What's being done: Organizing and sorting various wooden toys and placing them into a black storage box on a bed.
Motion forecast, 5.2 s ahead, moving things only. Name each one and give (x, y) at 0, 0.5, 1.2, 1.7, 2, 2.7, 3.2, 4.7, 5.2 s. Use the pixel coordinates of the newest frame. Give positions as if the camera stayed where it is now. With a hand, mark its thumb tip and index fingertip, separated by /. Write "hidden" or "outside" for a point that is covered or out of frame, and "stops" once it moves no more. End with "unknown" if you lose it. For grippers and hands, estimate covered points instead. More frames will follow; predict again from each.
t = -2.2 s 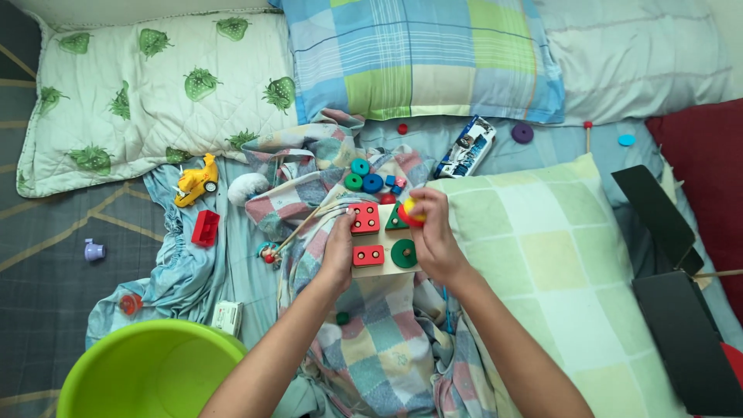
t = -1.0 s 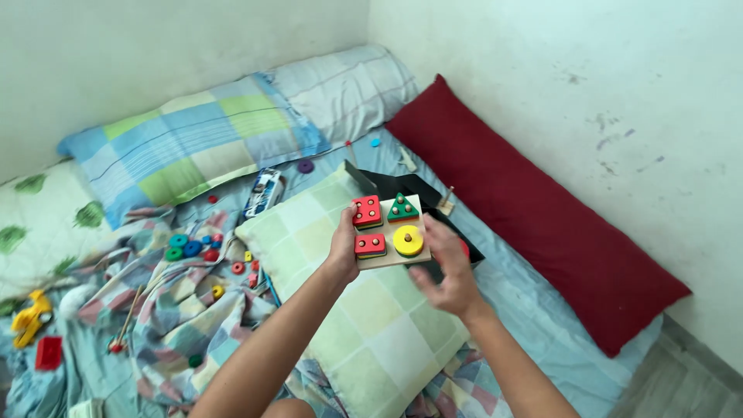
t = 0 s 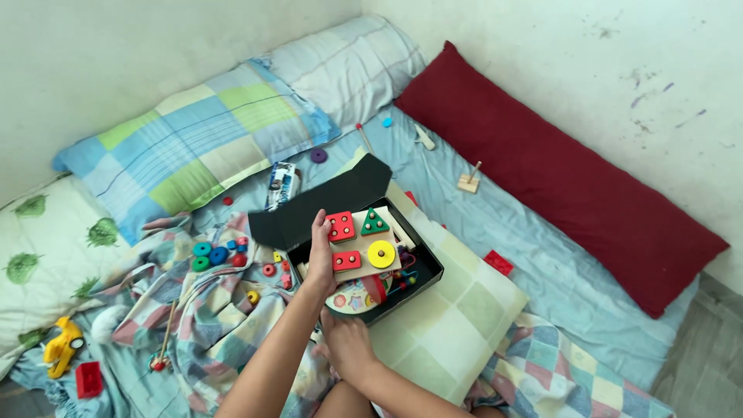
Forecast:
wooden shape sorter board: (362, 243) (332, 246) (346, 255) (370, 261) (383, 269) (383, 313) (385, 319) (376, 291) (327, 184)
black storage box: (371, 269) (341, 261) (341, 261) (341, 261) (341, 261) (341, 261) (341, 261) (432, 246) (307, 90)
rainbow wooden xylophone: (401, 235) (401, 235) (396, 253) (396, 261) stops
bead maze with red base: (387, 284) (412, 271) (442, 292) stops
left hand: (326, 222)/(325, 212) (291, 232)/(292, 221) (305, 235)/(309, 227) (324, 236)/(323, 203) (357, 293)/(355, 257) (368, 297)/(349, 304) (375, 318)/(366, 324) (362, 266)/(337, 258) (310, 224)/(313, 235)
right hand: (317, 350)/(326, 314) (388, 294)/(381, 275) (385, 302)/(396, 260) (381, 279)/(375, 273) (391, 283)/(390, 267) (386, 286)/(411, 278) (384, 295)/(404, 282) (388, 269)/(393, 266) (348, 201)/(350, 196)

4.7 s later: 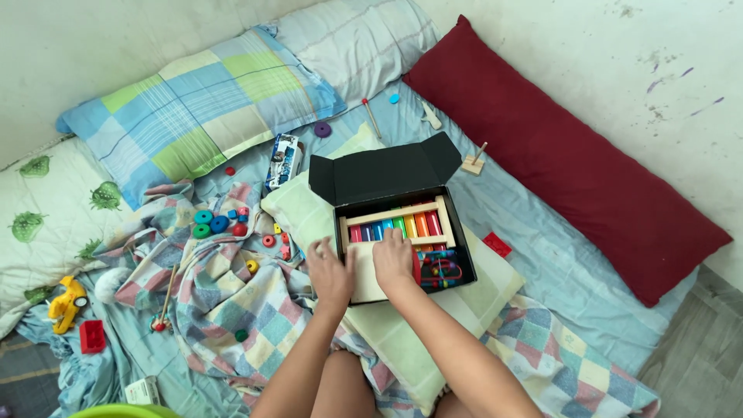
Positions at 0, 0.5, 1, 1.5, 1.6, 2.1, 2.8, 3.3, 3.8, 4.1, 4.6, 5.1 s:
wooden shape sorter board: (367, 273) (322, 160) stops
black storage box: (403, 246) (355, 182) (325, 94) (333, 84) (324, 82) (305, 120) (290, 129) outside outside (305, 247) (356, 153) (357, 102)
green checked pillow: (447, 313) (447, 313) (447, 313) (447, 313) (447, 313) (392, 199) (420, 208) outside outside stops
flat red plastic piece: hidden hidden (398, 197) (398, 197) (398, 191) (374, 148) stops
small red wooden bead: hidden hidden (431, 197) (431, 197) (431, 197) (431, 197) (431, 197) (431, 197) (431, 197) (431, 197) (431, 197) (386, 192)
left hand: (353, 248)/(327, 238) (301, 202)/(304, 213) (275, 141)/(277, 153) (291, 157)/(300, 170) (291, 160)/(299, 173) (308, 210)/(315, 218) (254, 258)/(265, 266) outside outside (324, 367)/(331, 372) (343, 233)/(337, 243) (427, 219)/(425, 207)
right hand: (380, 252)/(385, 249) (341, 180)/(343, 174) (405, 103)/(403, 101) (402, 164)/(404, 160) (391, 182)/(395, 168) (349, 149)/(369, 140) (314, 144)/(304, 143) outside (301, 401)/(286, 411) (352, 243)/(336, 240) (445, 210)/(450, 208) (442, 203)/(434, 200)

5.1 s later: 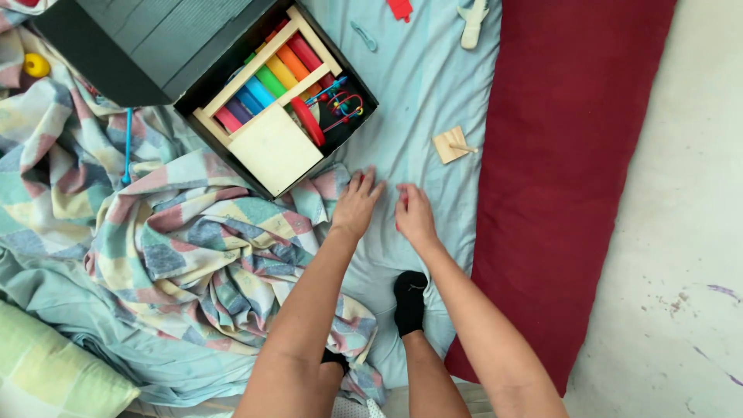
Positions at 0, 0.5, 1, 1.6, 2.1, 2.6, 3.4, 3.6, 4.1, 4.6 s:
black storage box: (279, 100) (279, 100) (280, 144) (107, 83) outside outside outside stops
small red wooden bead: (340, 160) (309, 73) outside stops
left hand: (368, 201)/(381, 183) (326, 102)/(299, 66) (264, 201)/(246, 192) (122, 195)/(99, 178) outside outside outside outside outside outside
right hand: (401, 201)/(399, 186) (385, 159)/(402, 133) (388, 149)/(389, 119) (327, 132)/(324, 95) outside outside outside outside outside outside

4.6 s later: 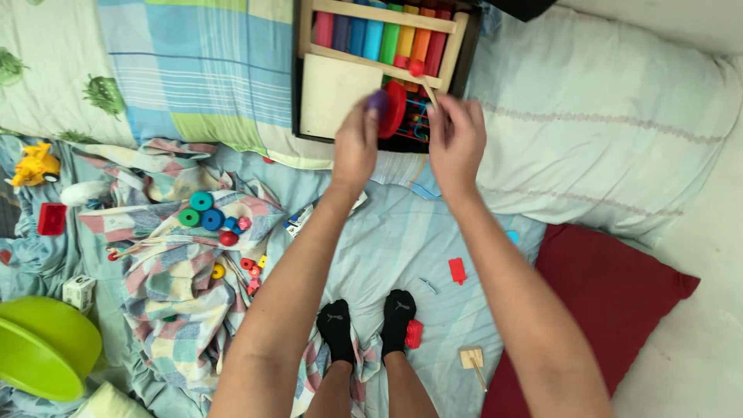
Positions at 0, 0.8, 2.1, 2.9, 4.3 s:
purple wooden ring: (376, 103) (389, 117) stops
red-tipped wooden mallet: (426, 87) (331, 71) (331, 71) (331, 71) hidden
bunch of blue and green wooden rings: (201, 212) (201, 212) (222, 223) (280, 137) hidden
bunch of red, pink and blue beads: (232, 231) (232, 231) hidden (346, 124) hidden
bunch of small red and yellow beads: (253, 271) (253, 271) (253, 271) (253, 271) (251, 241)
blue and white toy package: (304, 218) (301, 213) (348, 199) stops
left hand: (376, 108)/(373, 93) (239, 202)/(221, 191) (232, 227)/(217, 216) (281, 126)/(284, 131) (262, 254)/(253, 245)
right hand: (431, 105)/(435, 98) (286, 201)/(273, 192) (238, 238)/(219, 225) (333, 113)/(343, 108) (267, 244)/(253, 241)

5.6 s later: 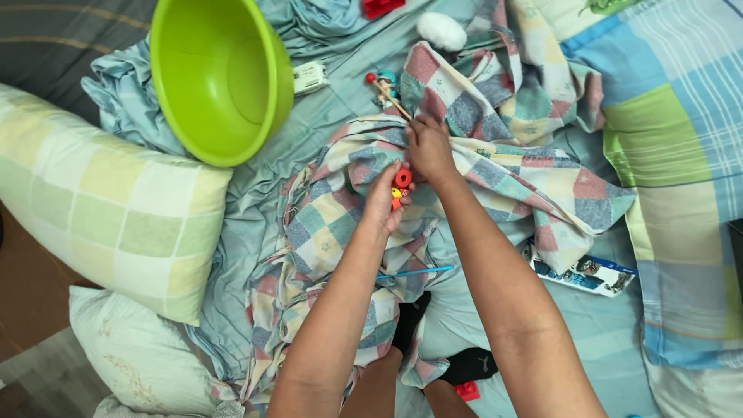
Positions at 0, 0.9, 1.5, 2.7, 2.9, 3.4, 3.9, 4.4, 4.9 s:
red-tipped wooden mallet: (392, 100) outside outside hidden hidden hidden hidden hidden hidden
bunch of small red and yellow beads: (399, 188) (623, 236) outside hidden hidden outside stops
blue and white toy package: (584, 273) (584, 273) (584, 273) (564, 260) (589, 271) (552, 303) stops
pastel checkered blanket: (360, 197) (360, 197) (360, 197) (412, 181) (392, 183) (375, 181) (343, 158) (325, 175) (325, 175)
yellow wooden bead: hidden hidden hidden hidden hidden hidden (367, 218) (377, 220) (539, 261)
green wooden bead: hidden hidden hidden hidden hidden hidden (298, 271) (327, 241) (537, 284)
left hand: (401, 160)/(407, 165) (624, 203)/(629, 209) outside (408, 188)/(424, 173) (319, 160)/(318, 144) (338, 153)/(341, 135) (284, 189)/(258, 163) (338, 245)/(329, 236) (538, 297)/(524, 235)
right hand: (405, 128)/(406, 120) outside outside (552, 268)/(562, 225) (552, 276)/(596, 233) (409, 232)/(403, 227) (409, 172)/(401, 158) (379, 220)/(379, 212) (544, 239)/(542, 237)

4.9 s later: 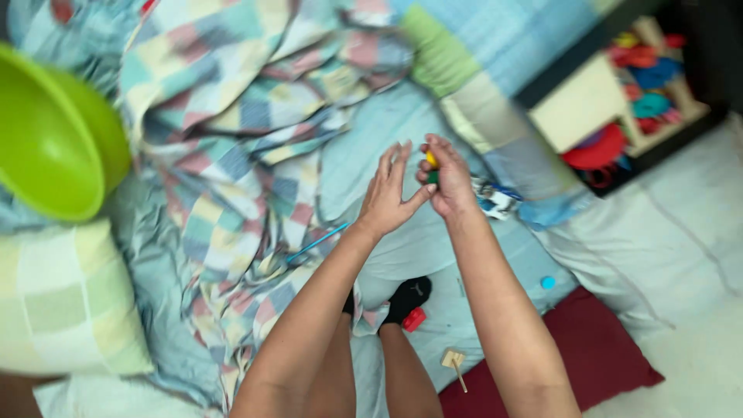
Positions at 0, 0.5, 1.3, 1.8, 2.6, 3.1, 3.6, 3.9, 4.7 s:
black storage box: (621, 99) (604, 124) (642, 153) hidden hidden hidden hidden hidden hidden
yellow wooden bead: (431, 159) (582, 64) (582, 64) (582, 64) (582, 64) (582, 64) (582, 64) (582, 64) hidden
left hand: (434, 187)/(410, 141) (525, 160)/(501, 154) (479, 179)/(461, 160) (356, 337)/(324, 290) unknown
right hand: (429, 140)/(429, 139) (653, 129)/(689, 122) outside outside outside outside unknown

